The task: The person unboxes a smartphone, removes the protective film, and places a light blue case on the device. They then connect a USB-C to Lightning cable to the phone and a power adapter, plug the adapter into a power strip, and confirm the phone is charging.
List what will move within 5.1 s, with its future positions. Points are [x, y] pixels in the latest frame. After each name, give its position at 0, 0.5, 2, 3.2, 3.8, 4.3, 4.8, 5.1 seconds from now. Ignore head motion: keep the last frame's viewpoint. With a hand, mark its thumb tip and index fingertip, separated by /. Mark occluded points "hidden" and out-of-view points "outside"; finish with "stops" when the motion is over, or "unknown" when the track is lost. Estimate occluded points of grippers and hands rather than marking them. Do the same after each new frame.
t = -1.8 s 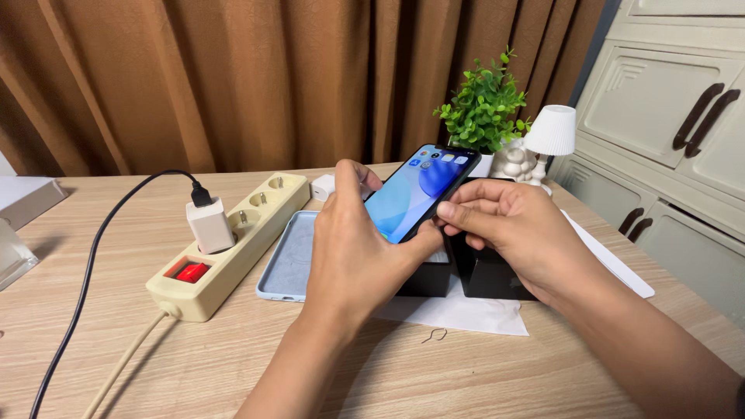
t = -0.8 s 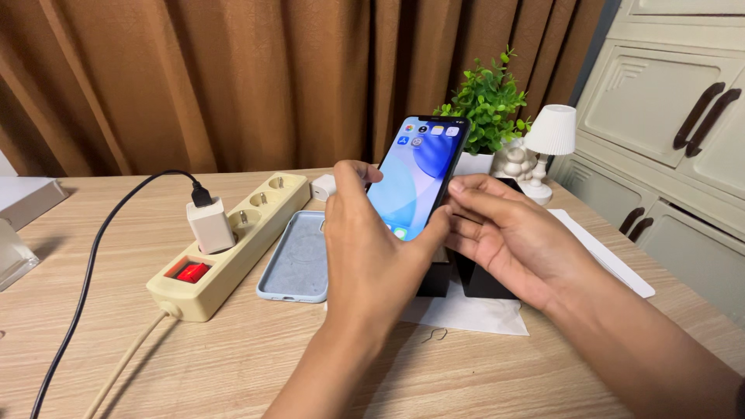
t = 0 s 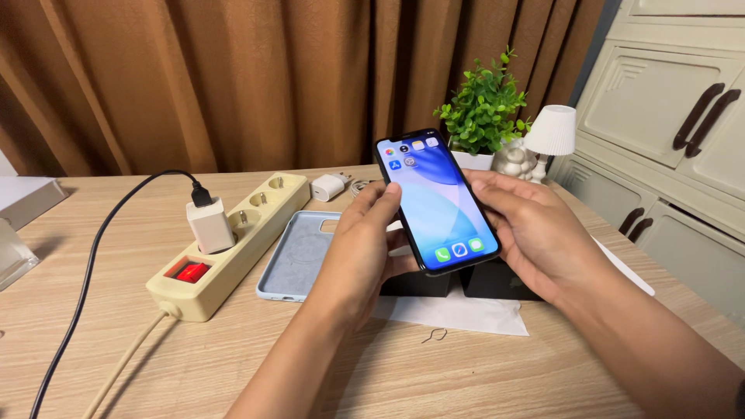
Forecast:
left hand: [395, 188]/[409, 188] [391, 207]/[401, 190] stops
right hand: [479, 184]/[450, 179] [463, 197]/[444, 184] [463, 203]/[443, 191] [467, 202]/[448, 193] [462, 205]/[446, 193] [460, 200]/[448, 196] [460, 203]/[452, 197] [442, 215]/[448, 197]

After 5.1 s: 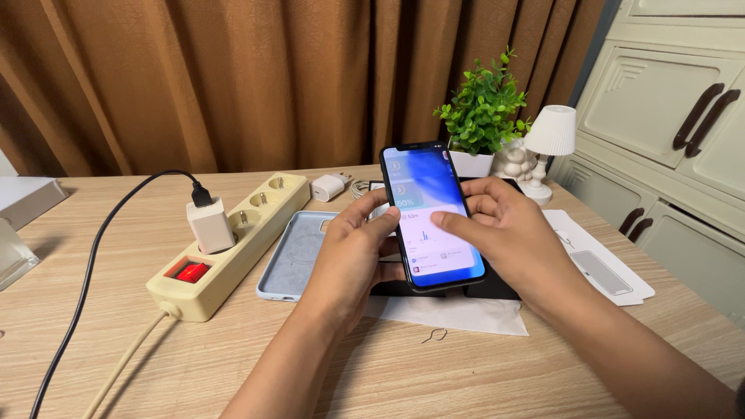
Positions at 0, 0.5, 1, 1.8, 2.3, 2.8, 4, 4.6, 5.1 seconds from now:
dark green smartphone: [432, 214] [431, 214] [432, 204] [429, 202] [427, 202] [424, 198] [447, 192] [487, 173] [486, 175]
light blue phone case: [293, 256] [293, 256] [293, 256] [293, 256] [293, 256] [293, 256] [293, 256] [317, 240] [321, 250]
left hand: [395, 207]/[412, 197] [394, 209]/[408, 197] [399, 200]/[408, 185] [394, 202]/[406, 185] [393, 202]/[404, 186] [390, 201]/[402, 183] [413, 199]/[424, 174] [298, 254]/[285, 249] [292, 241]/[274, 233]
right hand: [441, 215]/[448, 197] [439, 216]/[446, 196] [447, 201]/[448, 182] [448, 209]/[452, 179] [443, 216]/[452, 180] [436, 213]/[450, 174] [428, 247]/[467, 155] [519, 149]/[460, 163] [522, 148]/[456, 160]

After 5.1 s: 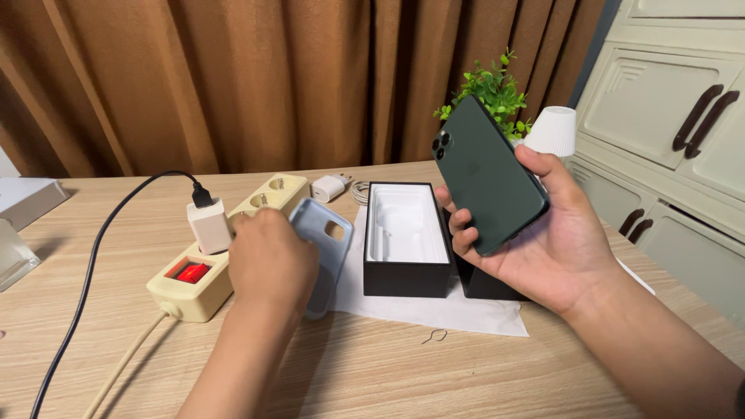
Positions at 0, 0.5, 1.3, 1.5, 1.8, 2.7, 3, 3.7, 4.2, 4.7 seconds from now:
dark green smartphone: [489, 175] [483, 157] [435, 200] [426, 208] [422, 216] [415, 210] [410, 208] [402, 204] [421, 197] [458, 140]
light blue phone case: [324, 250] [329, 183] [375, 210] [373, 212] [375, 222] [397, 218] [396, 215] [389, 211] [387, 219] [367, 203]
left hand: [295, 241]/[276, 233] [295, 184]/[299, 178] [362, 167]/[384, 153] [364, 173]/[358, 152] [360, 182]/[366, 170] [342, 179]/[387, 171] [334, 178]/[398, 171] [318, 173]/[375, 154] [318, 160]/[356, 128] [281, 171]/[353, 152]
right hand: [525, 147]/[458, 159] [507, 165]/[464, 158] [432, 257]/[451, 168] [429, 264]/[447, 170] [426, 271]/[450, 162] [421, 267]/[445, 147] [413, 260]/[445, 148] [413, 269]/[440, 178] [435, 261]/[460, 185] [443, 215]/[523, 123]

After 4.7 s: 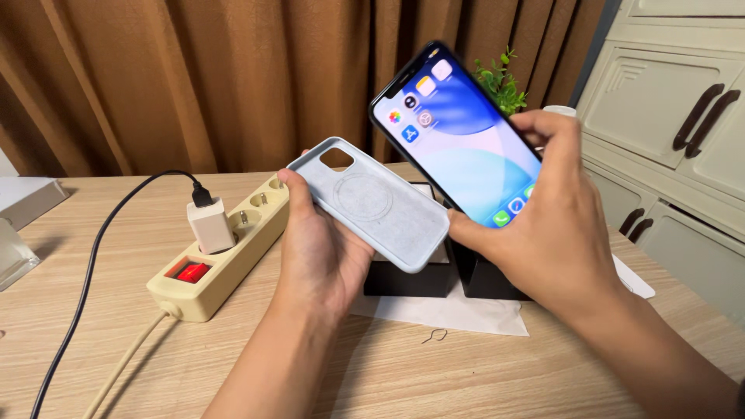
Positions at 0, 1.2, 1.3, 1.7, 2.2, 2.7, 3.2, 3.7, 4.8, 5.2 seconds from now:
dark green smartphone: [458, 140] [422, 186] [411, 204] [414, 212] [412, 213] [404, 213] [390, 210] [362, 205] [394, 195] [384, 186]
light blue phone case: [367, 203] [373, 213] [374, 219] [380, 228] [383, 230] [389, 225] [384, 214] [362, 209] [394, 198] [384, 189]
left hand: [280, 170]/[353, 152] [304, 167]/[354, 142] [303, 170]/[357, 146] [325, 164]/[374, 164] [324, 173]/[367, 162] [329, 181]/[368, 173] [325, 188]/[374, 175] [286, 193]/[333, 167] [368, 195]/[387, 195] [367, 193]/[382, 192]
right hand: [443, 215]/[523, 124] [434, 253]/[468, 140] [426, 262]/[462, 150] [423, 260]/[465, 156] [415, 262]/[465, 156] [403, 262]/[454, 157] [389, 255]/[444, 143] [464, 175]/[418, 207] [470, 184]/[436, 195] [437, 209]/[418, 234]

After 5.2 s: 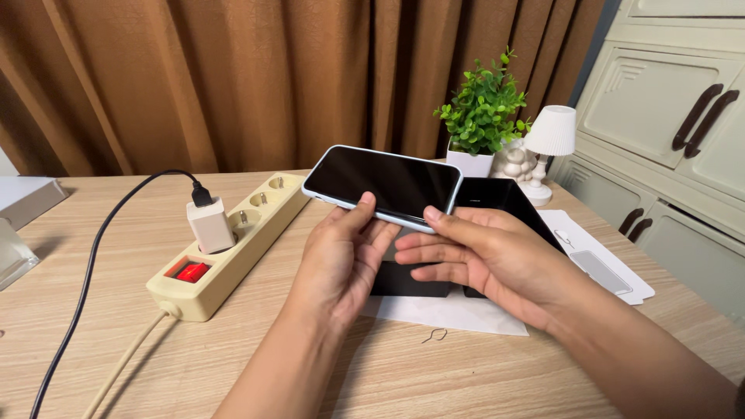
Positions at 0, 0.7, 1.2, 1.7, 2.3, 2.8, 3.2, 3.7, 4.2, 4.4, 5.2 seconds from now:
dark green smartphone: [382, 185] [380, 178] [383, 177] [394, 186] [376, 194] [361, 216] [385, 195] [378, 194] [381, 198] [377, 195] [395, 169]
light blue phone case: [382, 189] [380, 181] [383, 181] [394, 190] [376, 196] [361, 216] [385, 195] [378, 194] [381, 198] [377, 195] [403, 158]
left hand: [365, 193]/[380, 191] [383, 201]/[382, 189] [377, 193]/[385, 186] [320, 195]/[361, 197] [273, 152]/[328, 162] [254, 158]/[311, 146] [289, 172]/[387, 143] [301, 171]/[421, 159] [306, 171]/[418, 167] [306, 169]/[410, 167] [379, 175]/[403, 185]
right hand: [435, 209]/[416, 234] [443, 216]/[435, 240] [449, 207]/[441, 217] [464, 205]/[461, 214] [454, 214]/[437, 185] [416, 289]/[404, 206] [393, 277]/[440, 188] [393, 265]/[432, 192] [393, 263]/[416, 206] [391, 267]/[412, 210] [447, 206]/[436, 213]

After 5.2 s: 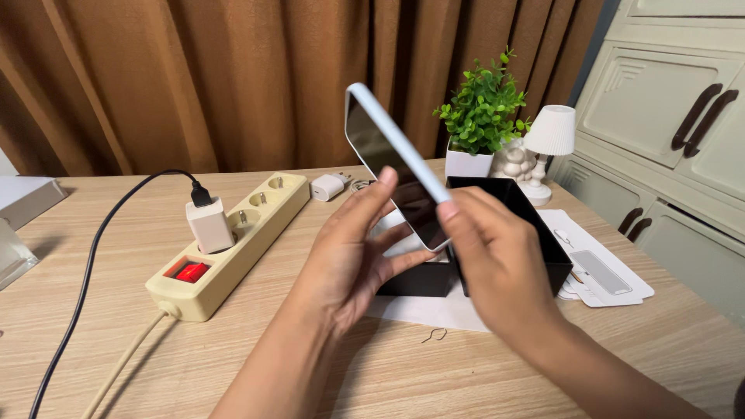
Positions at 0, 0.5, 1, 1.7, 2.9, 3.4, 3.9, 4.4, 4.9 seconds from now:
dark green smartphone: [396, 169] [414, 164] [418, 189] [412, 208] [488, 169] [518, 162] [490, 170] [429, 215] [415, 208]
light blue phone case: [404, 157] [414, 164] [418, 190] [412, 211] [488, 172] [518, 165] [490, 173] [429, 217] [415, 210]
black box base with white interior: [413, 260] [413, 260] [413, 260] [413, 260] [413, 260] [404, 238] [407, 251] [391, 261] [384, 257]
left hand: [381, 174]/[404, 184] [386, 197]/[382, 174] [382, 201]/[383, 189] [369, 195]/[370, 207] [356, 216]/[341, 209] [373, 240]/[358, 243] [382, 248]/[348, 247] [367, 232]/[337, 250] [338, 202]/[304, 219]
right hand: [449, 206]/[437, 212] [479, 195]/[452, 203] [464, 197]/[440, 195] [458, 206]/[438, 206] [529, 172]/[519, 180] [559, 169]/[553, 174] [533, 172]/[520, 175] [469, 198]/[450, 200] [460, 192]/[438, 195]

